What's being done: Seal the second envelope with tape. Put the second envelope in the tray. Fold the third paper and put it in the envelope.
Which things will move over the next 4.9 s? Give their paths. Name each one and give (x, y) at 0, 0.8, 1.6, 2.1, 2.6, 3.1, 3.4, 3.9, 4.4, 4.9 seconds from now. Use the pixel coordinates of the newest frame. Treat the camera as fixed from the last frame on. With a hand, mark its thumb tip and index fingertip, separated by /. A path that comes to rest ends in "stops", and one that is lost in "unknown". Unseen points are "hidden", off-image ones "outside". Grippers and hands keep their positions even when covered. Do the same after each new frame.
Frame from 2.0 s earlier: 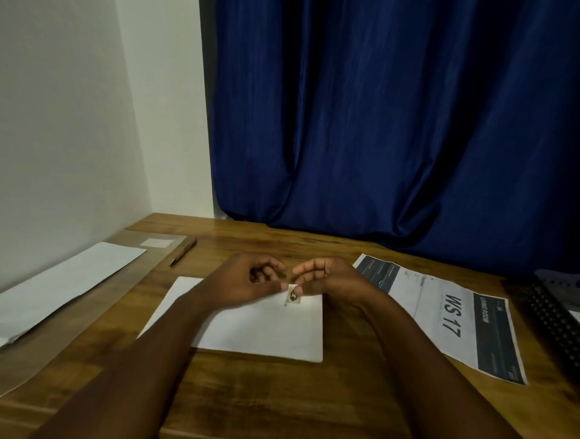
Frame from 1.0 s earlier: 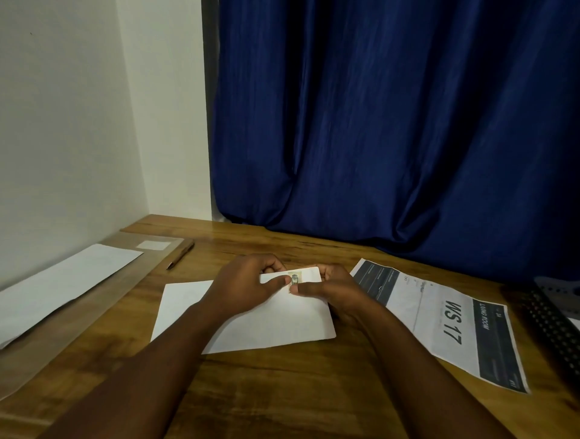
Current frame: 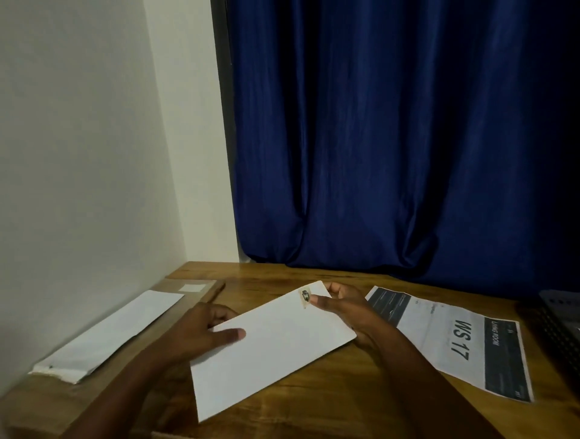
white envelope with tape patch: (267, 346) (407, 312) outside outside (443, 270) outside outside outside stops
left hand: (245, 330)/(241, 327) (366, 331)/(365, 320) (438, 411)/(436, 378) (455, 404)/(447, 368) (383, 275)/(387, 274) (457, 305)/(457, 305) (434, 390)/(434, 361) (440, 396)/(443, 368) (284, 330)/(290, 324) (286, 312)/(295, 292)
right hand: (307, 299)/(310, 290) (419, 304)/(414, 294) outside outside (506, 350)/(489, 308) outside outside outside/(579, 292) (311, 306)/(309, 307) (309, 315)/(303, 315)

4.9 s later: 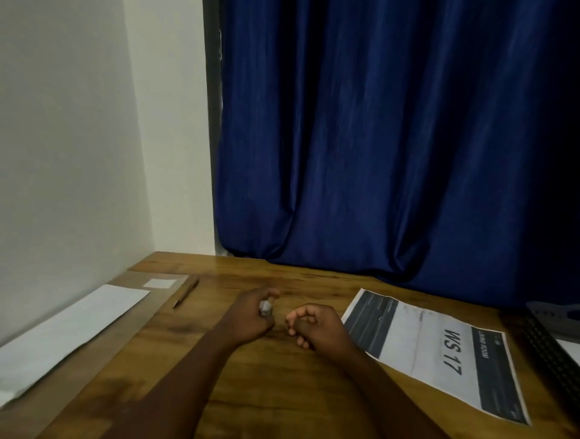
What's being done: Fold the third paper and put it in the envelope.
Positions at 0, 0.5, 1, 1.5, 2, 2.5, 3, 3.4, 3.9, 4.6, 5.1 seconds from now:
printed WS 17 paper sheet: (432, 348) (428, 348) (370, 365) (363, 359) (359, 360) (347, 363) (321, 366) (324, 367) (333, 356) (325, 354) (328, 353)
small roll of patterned tape: (266, 308) (244, 303) (241, 308) stops
left hand: (269, 318)/(280, 295) (259, 303)/(252, 279) (314, 353)/(317, 320) (320, 365)/(312, 331) (320, 366)/(311, 331) (323, 361)/(311, 330) (298, 323)/(294, 313) (330, 381)/(323, 321) (316, 354)/(314, 327) (319, 368)/(309, 331) (326, 365)/(319, 345)
right hand: (295, 321)/(289, 321) (337, 317)/(351, 310) (305, 321)/(297, 316) (420, 339)/(433, 329) (419, 347)/(434, 341) (361, 297)/(361, 298) (342, 323)/(338, 333) (342, 347)/(335, 347) (338, 364)/(342, 370) (344, 337)/(352, 317) (344, 380)/(343, 341)

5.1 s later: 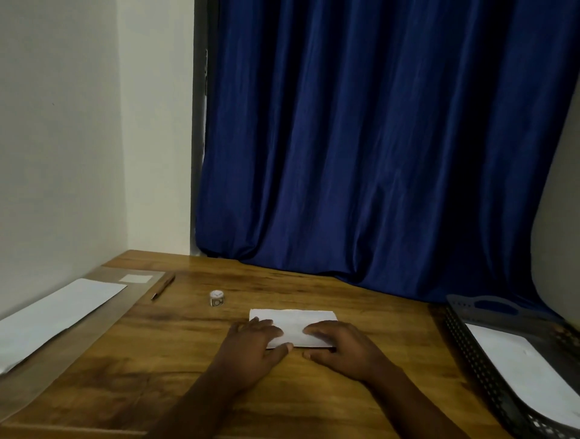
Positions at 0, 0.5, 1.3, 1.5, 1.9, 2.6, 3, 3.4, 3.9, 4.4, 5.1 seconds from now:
printed WS 17 paper sheet: (292, 328) (300, 333) (305, 338) (293, 339) (298, 342) (303, 302) (308, 319) (305, 328) (306, 330) (305, 333) (301, 336)
white envelope with yellow flap strip: (50, 319) (50, 319) (50, 319) (50, 319) (50, 319) (50, 319) (50, 319) (50, 319) (50, 322) (118, 266) (277, 249)
left hand: (290, 341)/(285, 328) (263, 324)/(257, 304) (279, 346)/(283, 320) (281, 346)/(283, 321) (282, 346)/(284, 325) (270, 328)/(260, 298) (264, 324)/(265, 305) (109, 305)/(97, 286) (68, 326)/(56, 319) (89, 238)/(79, 254) (248, 268)/(251, 260)
right hand: (304, 354)/(305, 325) (322, 330)/(330, 300) (272, 340)/(271, 318) (299, 339)/(307, 318) (303, 352)/(313, 327) (304, 315)/(301, 307) (307, 305)/(304, 311) (303, 312)/(302, 310) (304, 311)/(304, 309) (301, 311)/(301, 306) (298, 305)/(291, 299)

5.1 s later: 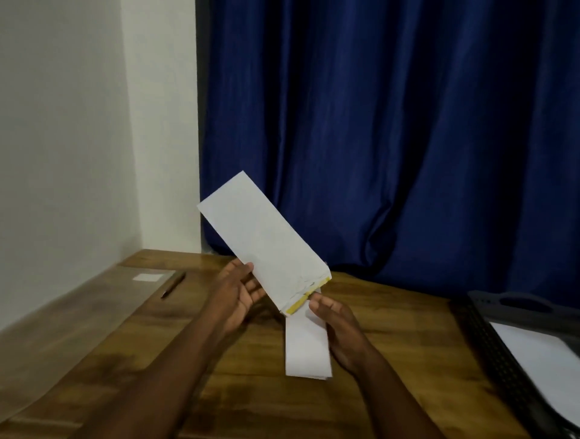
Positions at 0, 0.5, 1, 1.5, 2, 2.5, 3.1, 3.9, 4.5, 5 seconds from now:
printed WS 17 paper sheet: (307, 335) (315, 339) (329, 302) (285, 295) (311, 282) (307, 294) (304, 305) (309, 316) (309, 308) hidden
white envelope with yellow flap strip: (266, 243) (282, 267) (283, 254) (247, 280) (247, 282) (199, 274) (222, 272) (240, 280) (236, 279) (254, 283)
left hand: (254, 265)/(256, 257) (272, 278)/(275, 269) (277, 273)/(271, 268) (263, 264)/(283, 281) (264, 262)/(270, 274) (215, 256)/(212, 271) (238, 256)/(233, 268) (277, 271)/(245, 269) (269, 264)/(267, 274) (276, 269)/(287, 281)
right hand: (303, 303)/(297, 297) (312, 306)/(311, 294) (325, 291)/(328, 307) (285, 326)/(285, 309) (305, 309)/(304, 290) (314, 302)/(311, 292) (308, 308)/(305, 305) (298, 322)/(310, 306) (299, 312)/(300, 303) (302, 311)/(304, 321)

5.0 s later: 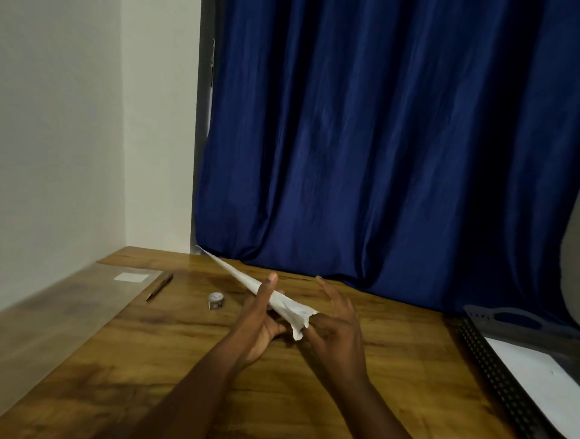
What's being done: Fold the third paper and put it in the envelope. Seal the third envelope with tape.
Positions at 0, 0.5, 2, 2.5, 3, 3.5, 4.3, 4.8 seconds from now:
white envelope with yellow flap strip: (263, 293) (259, 290) (304, 371) (301, 377) (302, 378) (298, 379) (294, 378) (289, 358)
left hand: (277, 276)/(284, 288) (272, 268)/(290, 289) (281, 300)/(276, 294) (287, 306)/(291, 303) (299, 307)/(296, 309) (296, 316)/(294, 301) (296, 310)/(294, 308) (306, 330)/(298, 319)
right hand: (301, 321)/(302, 332) (298, 321)/(299, 318) (307, 313)/(304, 313) (312, 312)/(307, 304) (302, 314)/(310, 308) (299, 314)/(302, 313) (302, 314)/(306, 313) (322, 296)/(325, 297)

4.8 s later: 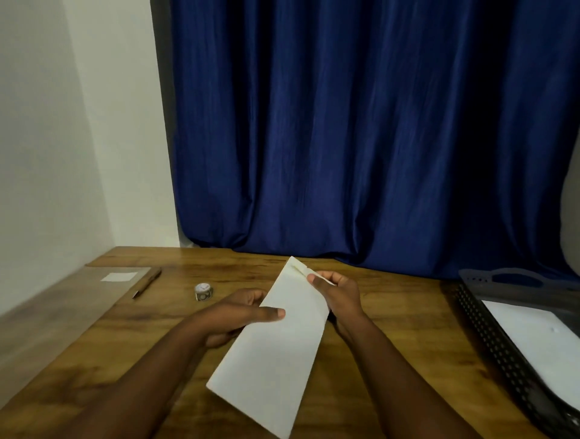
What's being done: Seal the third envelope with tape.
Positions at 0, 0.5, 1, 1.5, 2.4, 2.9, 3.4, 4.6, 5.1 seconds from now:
white envelope with yellow flap strip: (276, 342) (253, 287) (228, 346) stops
small roll of patterned tape: (203, 291) (203, 291) (203, 291) (203, 291) (203, 291) (209, 282) (246, 278) (248, 280) (233, 288)
left hand: (287, 312)/(283, 302) (213, 288)/(221, 281) (200, 385)/(215, 361) (212, 376)/(216, 353) (208, 318)/(210, 306) (219, 284)/(218, 276) (252, 288)/(248, 267) (252, 291)/(248, 272) (242, 294)/(233, 283)
right hand: (308, 276)/(312, 277) (300, 291)/(300, 287) (297, 329)/(290, 329) (288, 340)/(285, 320) (300, 303)/(296, 298) (300, 301)/(294, 297) (272, 263)/(270, 254) (264, 285)/(261, 284) (264, 281)/(264, 283)

